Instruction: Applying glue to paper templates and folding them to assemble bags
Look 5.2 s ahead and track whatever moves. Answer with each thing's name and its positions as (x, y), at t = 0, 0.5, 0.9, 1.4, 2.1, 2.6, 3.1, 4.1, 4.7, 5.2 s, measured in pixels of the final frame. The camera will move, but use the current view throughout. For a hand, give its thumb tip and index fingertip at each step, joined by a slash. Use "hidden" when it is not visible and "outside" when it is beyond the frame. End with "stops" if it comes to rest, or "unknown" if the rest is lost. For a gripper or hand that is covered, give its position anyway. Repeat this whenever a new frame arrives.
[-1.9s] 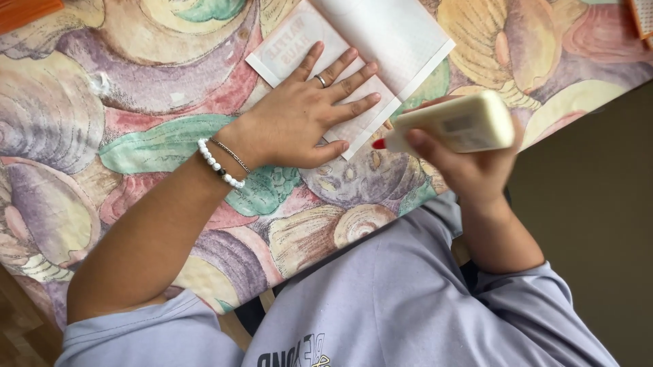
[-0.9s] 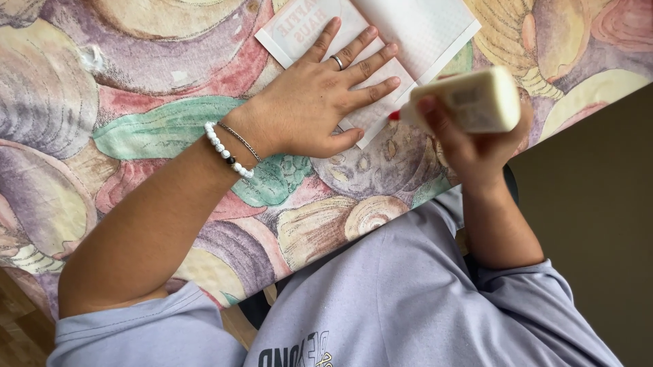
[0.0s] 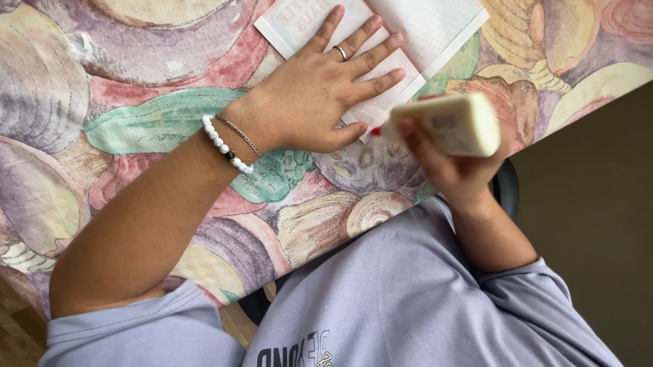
white glue bottle with red tip: (445, 124) (472, 104) (476, 102) (513, 71) (529, 53) (627, 76) (635, 79) (464, 150) (461, 156) (497, 136)
orange and white paper bag template: (372, 33) (373, 35) (373, 35) (373, 35) (374, 30) (367, 54) (383, 51) (382, 68) stops
left hand: (367, 131)/(403, 75) (367, 129)/(405, 74) (366, 128)/(405, 72) (366, 129)/(405, 72) (370, 132)/(405, 72) (389, 143)/(427, 75) (388, 118)/(416, 69) (384, 157)/(402, 106) stops
right hand: (407, 121)/(428, 105) (436, 102)/(509, 86) (441, 91)/(480, 76) (476, 66)/(516, 69) (506, 42)/(525, 45) (633, 73)/(609, 66) (638, 68)/(620, 67) (425, 154)/(492, 139) (429, 153)/(487, 143) (469, 129)/(547, 131)

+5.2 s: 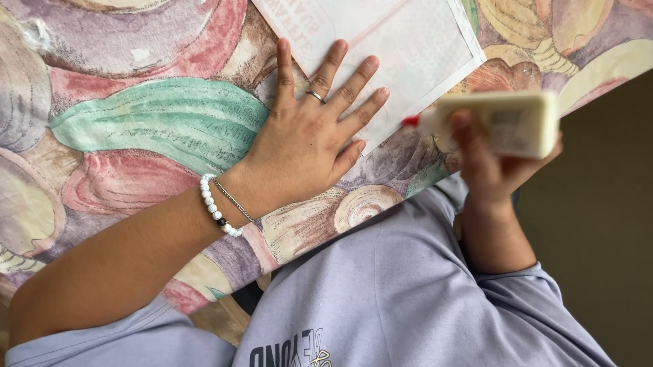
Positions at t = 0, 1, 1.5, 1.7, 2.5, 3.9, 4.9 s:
white glue bottle with red tip: (492, 123) (567, 74) (589, 60) (562, 76) (629, 37) (633, 31) (633, 31)
orange and white paper bag template: (369, 51) (369, 45) (368, 44) (368, 45) (375, 62) (411, 185) (434, 105)
left hand: (367, 146)/(389, 93) (368, 146)/(391, 92) (369, 146)/(390, 92) (367, 145)/(390, 91) (371, 161)/(387, 117) (364, 96)/(378, 130) (377, 128)/(378, 70)
right hand: (463, 116)/(546, 118) (535, 66)/(603, 71) (560, 53)/(617, 61) (538, 61)/(600, 66) (612, 19)/(645, 18) (439, 133)/(430, 127) (487, 75)/outside

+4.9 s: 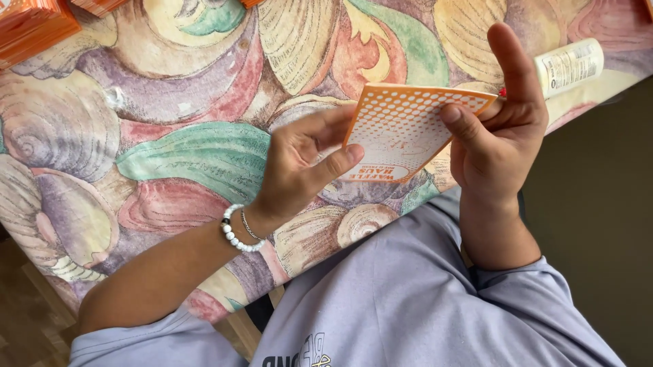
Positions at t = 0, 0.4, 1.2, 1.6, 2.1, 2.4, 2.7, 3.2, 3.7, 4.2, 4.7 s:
orange and white paper bag template: (408, 133) (415, 136) (407, 115) (425, 136) (427, 130) (427, 131) (425, 131) (415, 123) (397, 123) (393, 124) (402, 114)
left hand: (360, 151)/(360, 109) (391, 112)/(394, 95) (334, 103)/(344, 64) (377, 105)/(363, 119) (366, 97)/(364, 90) (363, 95)/(361, 92) (361, 94)/(361, 91) (344, 99)/(338, 82) (361, 180)/(363, 123) (359, 175)/(354, 119) (358, 169)/(354, 119)
right hand: (449, 108)/(508, 36) (464, 118)/(543, 42) (447, 150)/(533, 40) (479, 137)/(553, 47) (493, 108)/(577, 37) (494, 108)/(576, 35) (493, 106)/(574, 35) (453, 75)/(466, 38) (379, 124)/(364, 104) (413, 84)/(398, 80) (512, 66)/(500, 44)

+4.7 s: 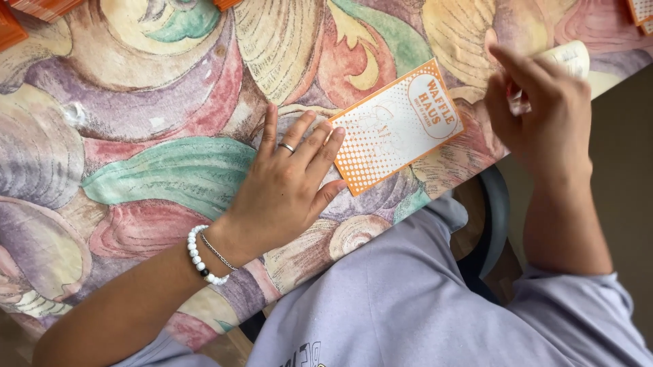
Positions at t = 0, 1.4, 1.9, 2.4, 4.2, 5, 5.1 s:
small batch of orange paper templates: hidden hidden hidden hidden outside (425, 10) (422, 9)
stack of orange paper templates: hidden outside outside outside (247, 23) (280, 63) (281, 58)
left hand: (350, 184)/(344, 132) (378, 226)/(388, 181) (350, 176)/(352, 154) (244, 12)/outside outside (335, 9)/outside outside

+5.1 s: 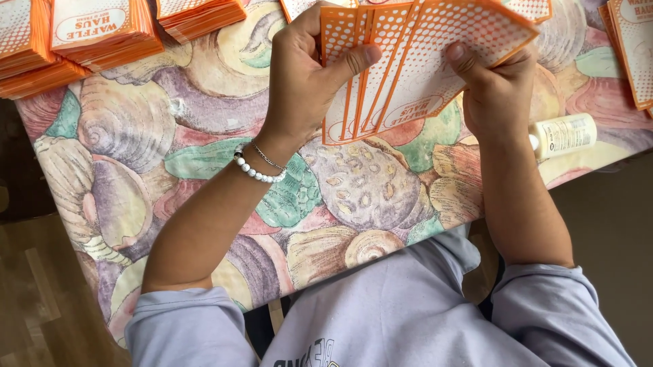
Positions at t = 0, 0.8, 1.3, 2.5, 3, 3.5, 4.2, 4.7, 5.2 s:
small batch of orange paper templates: (449, 66) (420, 102) (394, 120) (394, 120) (394, 120) (415, 122) (423, 109) (428, 109) (415, 114)
stack of orange paper templates: (345, 76) (381, 59) (404, 48) (329, 2) (336, 25) stops
orange and white paper bag template: hidden hidden (385, 120) (385, 120) (385, 120) (416, 123) (431, 105) (434, 110) (435, 99)
small white-capped bottle: hidden hidden hidden hidden outside (315, 13) stops
right hand: (449, 49)/(457, 39) (447, 130)/(448, 116) (411, 57)/(483, 18) outside outside/(419, 10) (417, 153)/(457, 108) (450, 147)/(462, 133) (471, 131)/(488, 125) (450, 140)/(479, 125)

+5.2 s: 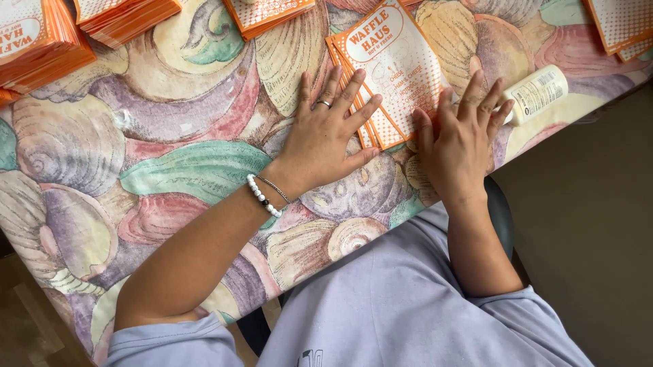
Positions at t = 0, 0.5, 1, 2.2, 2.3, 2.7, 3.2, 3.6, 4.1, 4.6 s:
white glue bottle with red tip: (535, 95) (535, 95) (535, 95) (583, 169) (537, 176) (407, 194) (414, 195) (441, 177) stops
small batch of orange paper templates: (375, 90) (429, 91) stops
orange and white paper bag template: (396, 71) (358, 86) (365, 109) (359, 115) stops
left hand: (381, 153)/(381, 96) (350, 99)/(274, 37) (306, 156)/(315, 149) (356, 183)/(385, 141) (356, 184)/(388, 143) (353, 199)/(390, 152) stops
right hand: (416, 112)/(444, 92) (393, 148)/(410, 138) (408, 146)/(411, 110) (624, 170)/(581, 153) (504, 175)/(517, 154) (378, 200)/(393, 180) (386, 203)/(431, 179) (412, 174)/(427, 162) (412, 173)/(428, 160) (416, 175)/(438, 158)

